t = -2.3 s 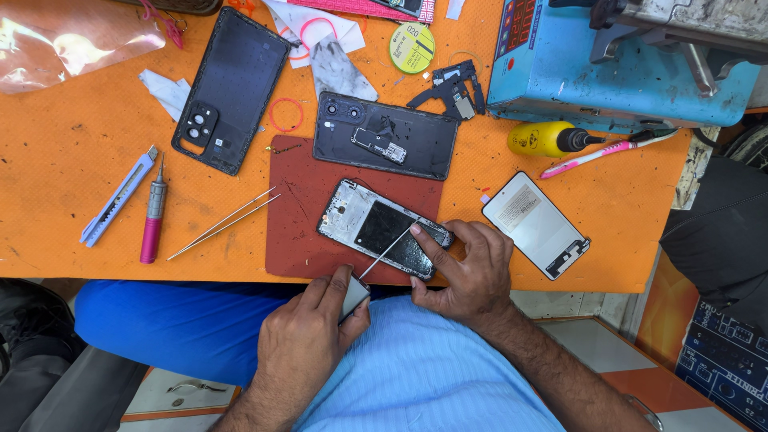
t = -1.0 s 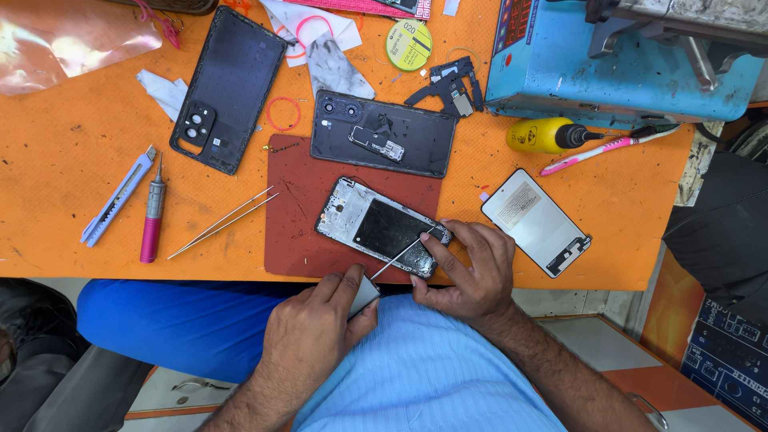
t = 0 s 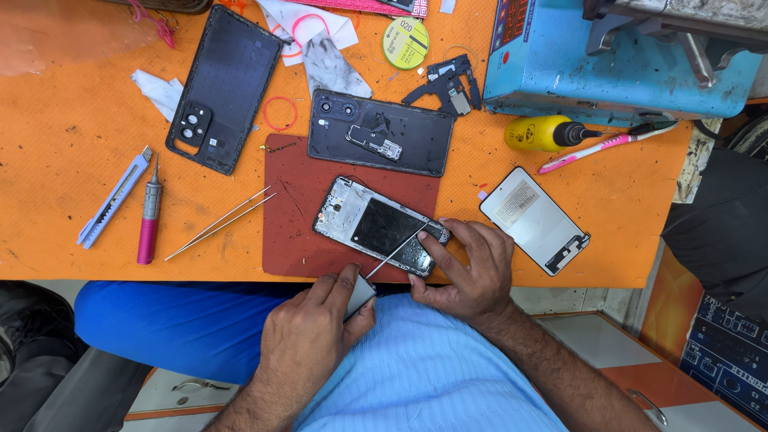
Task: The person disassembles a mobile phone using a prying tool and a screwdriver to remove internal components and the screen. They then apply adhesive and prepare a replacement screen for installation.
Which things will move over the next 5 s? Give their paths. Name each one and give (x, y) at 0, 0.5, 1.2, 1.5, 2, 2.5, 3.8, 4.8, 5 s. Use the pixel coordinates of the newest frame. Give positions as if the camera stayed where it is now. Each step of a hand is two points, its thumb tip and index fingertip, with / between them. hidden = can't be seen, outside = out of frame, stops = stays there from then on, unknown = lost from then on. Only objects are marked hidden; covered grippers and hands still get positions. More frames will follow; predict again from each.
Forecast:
grey electric glue remover tool with metal rod: (361, 292) (349, 288) (342, 287) (340, 287) (343, 285) (341, 285) (322, 283) stops
left hand: (372, 310)/(350, 266) (362, 305)/(338, 264) (357, 303)/(330, 263) (355, 303)/(330, 260) (357, 301)/(331, 258) (357, 301)/(329, 260) (340, 296)/(307, 258) stops
right hand: (411, 271)/(423, 234) (409, 272)/(411, 228) (410, 274)/(411, 228) (410, 274)/(411, 227) (406, 274)/(409, 227) (393, 269)/(401, 221) (390, 274)/(402, 222) (370, 271)/(368, 219) (365, 265)/(360, 215)

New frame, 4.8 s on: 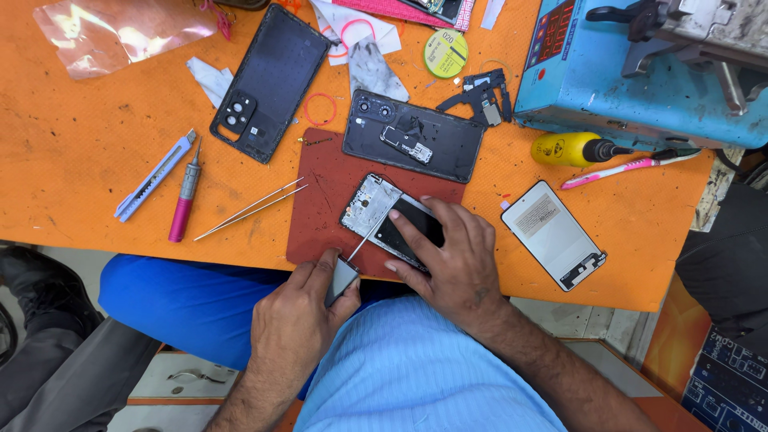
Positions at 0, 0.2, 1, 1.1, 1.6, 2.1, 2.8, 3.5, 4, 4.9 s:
grey electric glue remover tool with metal rod: (342, 276) (341, 275) (341, 276) (341, 276) (342, 276) (342, 276) (341, 274) (343, 277) (327, 284) (357, 385)
left hand: (359, 289)/(329, 250) (359, 288)/(329, 251) (360, 290)/(328, 249) (360, 289)/(328, 250) (361, 288)/(327, 252) (361, 288)/(327, 252) (361, 286)/(328, 253) (362, 290)/(329, 253) (343, 293)/(322, 255) (362, 414)/(376, 357)
right hand: (390, 267)/(395, 216) (386, 261)/(388, 211) (384, 260)/(388, 212) (384, 260)/(388, 211) (385, 260)/(387, 211) (384, 258)/(386, 210) (385, 255)/(384, 209) (386, 259)/(393, 214) (420, 217)/(429, 179) (443, 337)/(458, 321)

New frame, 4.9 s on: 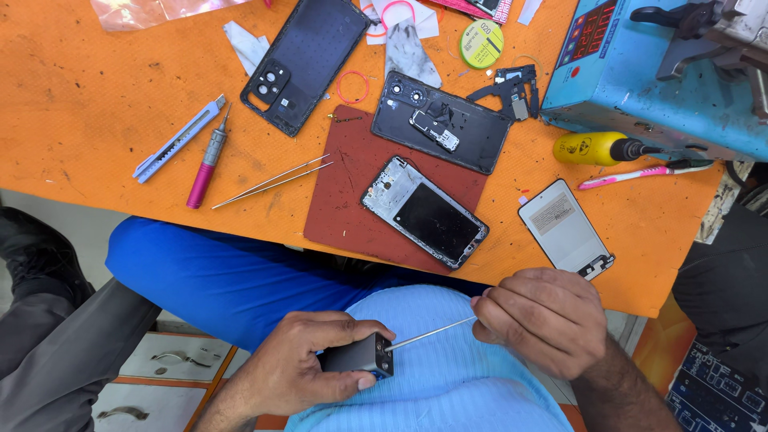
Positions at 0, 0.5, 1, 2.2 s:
grey electric glue remover tool with metal rod: (370, 355) (315, 333) (310, 321) (344, 298)
left hand: (371, 386)/(386, 333) (319, 351)/(331, 314) (316, 334)/(320, 297) (358, 311)/(344, 268)
right hand: (462, 312)/(479, 297) (497, 207)/(515, 197) (408, 238)/(428, 175) (436, 272)/(425, 240)

